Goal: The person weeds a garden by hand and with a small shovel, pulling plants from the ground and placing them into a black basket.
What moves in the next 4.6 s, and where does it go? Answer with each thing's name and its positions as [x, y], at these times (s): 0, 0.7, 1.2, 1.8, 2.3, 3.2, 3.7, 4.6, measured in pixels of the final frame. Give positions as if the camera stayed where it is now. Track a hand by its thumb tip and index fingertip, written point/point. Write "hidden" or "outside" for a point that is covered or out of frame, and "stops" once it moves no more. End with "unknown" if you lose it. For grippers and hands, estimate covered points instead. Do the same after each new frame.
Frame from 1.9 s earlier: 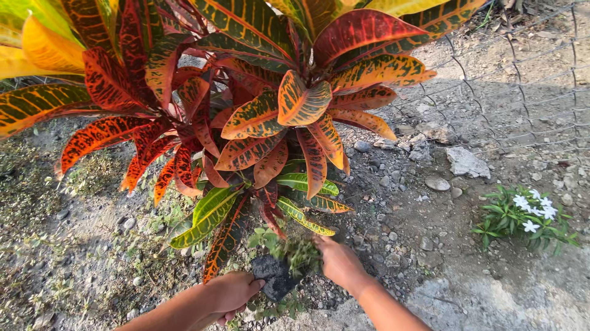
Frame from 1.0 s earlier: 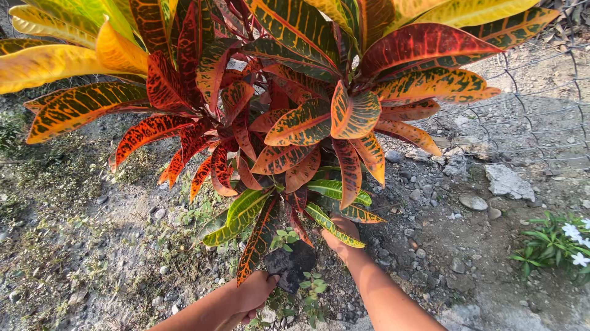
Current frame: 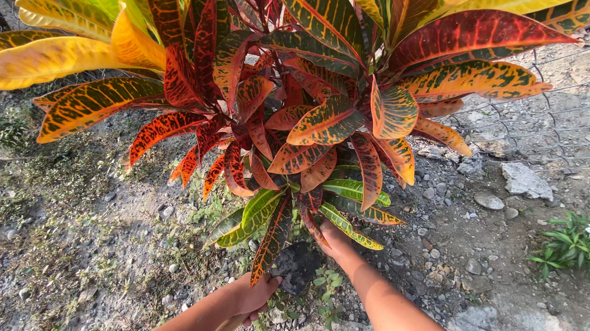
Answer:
small black shovel with wooden handle: [291, 269] [318, 269] [317, 275] [280, 329] [288, 326] [273, 325] [259, 320] [283, 296]
bunch of green weeds: hidden [416, 206] [380, 249] [327, 312] [348, 257] [317, 256] [350, 248] [313, 241]
left hand: [278, 279]/[268, 296] [306, 276]/[297, 294] [309, 282]/[297, 295] outside outside outside [243, 322]/outside [267, 303]/[251, 320]
right hand: [316, 233]/[319, 231] [400, 229]/[397, 226] [377, 245]/[380, 246] outside/[346, 297] [349, 284]/[347, 276] [338, 265]/[333, 250] [336, 255]/[336, 258] [340, 250]/[336, 244]

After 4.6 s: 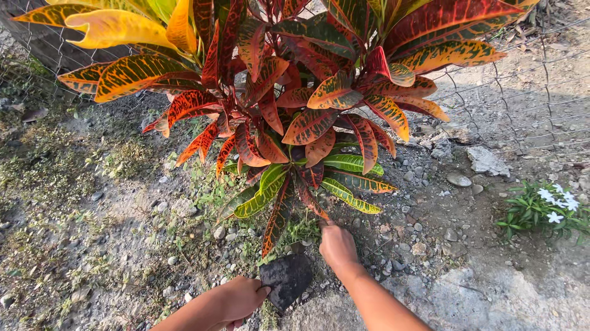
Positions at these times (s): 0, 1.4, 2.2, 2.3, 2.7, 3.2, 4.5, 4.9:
small black shovel with wooden handle: [283, 280] [331, 280] [332, 283] [333, 282] [333, 282] [330, 282] [331, 280] [334, 278]
bunch of green weeds: [304, 230] [424, 200] [374, 251] [396, 231] [407, 228] [416, 227] [390, 232] [368, 226]
left hand: [268, 288]/[254, 306] [315, 282]/[302, 296] [317, 284]/[304, 298] [318, 284]/[304, 298] [317, 284]/[305, 299] [315, 282]/[302, 299] [317, 283]/[305, 300] [319, 281]/[307, 298]
right hand: [330, 235]/[325, 231] [424, 222]/[420, 227] [406, 266]/[401, 254] [397, 247]/[400, 246] [403, 253]/[429, 236] [426, 250]/[422, 249] [421, 248]/[416, 235] [369, 241]/[385, 231]

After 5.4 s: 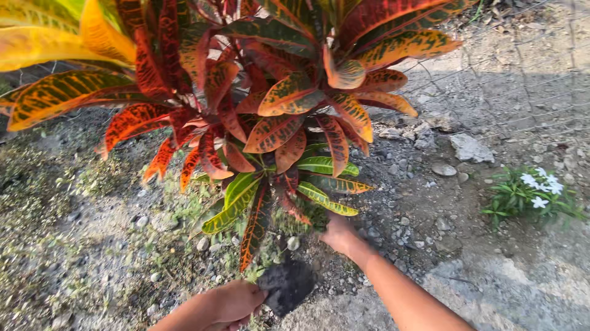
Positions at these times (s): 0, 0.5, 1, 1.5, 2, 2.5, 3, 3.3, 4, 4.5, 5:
small black shovel with wooden handle: [283, 288] [249, 304] [288, 297] [262, 312] [261, 323] [298, 305] [265, 317] [261, 314] [249, 328] [244, 323] [233, 307]
bunch of green weeds: [313, 216] [289, 247] [279, 263] [299, 244] [305, 253] [269, 273] [305, 235] [262, 265] [300, 232] [258, 258] [255, 254]
left hand: [265, 293]/[253, 313] [233, 314]/outside [285, 309]/outside [248, 322]/outside [249, 330]/outside [292, 311]/outside [255, 319]/outside [250, 318]/outside outside [227, 328]/outside [227, 314]/outside
right hand: [325, 236]/[322, 225] [304, 260]/[306, 241] [309, 265]/[300, 245] [305, 257]/[310, 256] [310, 278]/[318, 263] [309, 276]/[293, 262] [305, 256]/[315, 255] [305, 273]/[290, 262] [299, 252]/[296, 254] [284, 259]/[285, 245] [285, 268]/[279, 241]

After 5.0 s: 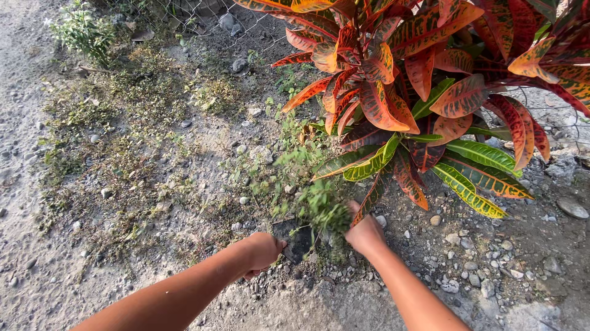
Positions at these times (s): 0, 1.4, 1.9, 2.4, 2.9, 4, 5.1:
small black shovel with wooden handle: [291, 240] [279, 229] [271, 228] [261, 233] [265, 266] [284, 267] [259, 225]
bunch of green weeds: [324, 208] [353, 193] [289, 200] [299, 186] [309, 218] [299, 235] [346, 171]
left hand: [285, 242]/[268, 264] [270, 228]/[258, 246] [263, 241]/[257, 249] [249, 238]/[232, 264] [252, 267]/[234, 289] [275, 264]/[260, 289] [251, 237]/[243, 262]
right hand: [346, 234]/[350, 208] [355, 218]/[358, 214] [321, 220]/[322, 198] [320, 201]/[324, 199] [343, 231]/[349, 224] [342, 232]/[330, 229] [358, 188]/[366, 186]

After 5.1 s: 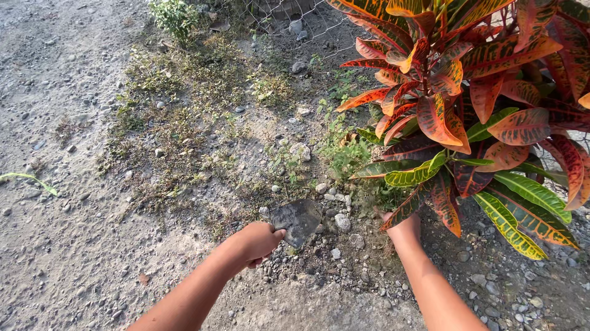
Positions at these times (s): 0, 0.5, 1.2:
small black shovel with wooden handle: [293, 222] [317, 206] [320, 200]
bunch of green weeds: [379, 197] [369, 180] [318, 178]
left hand: [284, 231]/[272, 251] [310, 209]/[294, 228] [319, 211]/[314, 212]
right hand: [387, 215]/[395, 215] [371, 192]/[379, 182] [351, 193]/[350, 177]

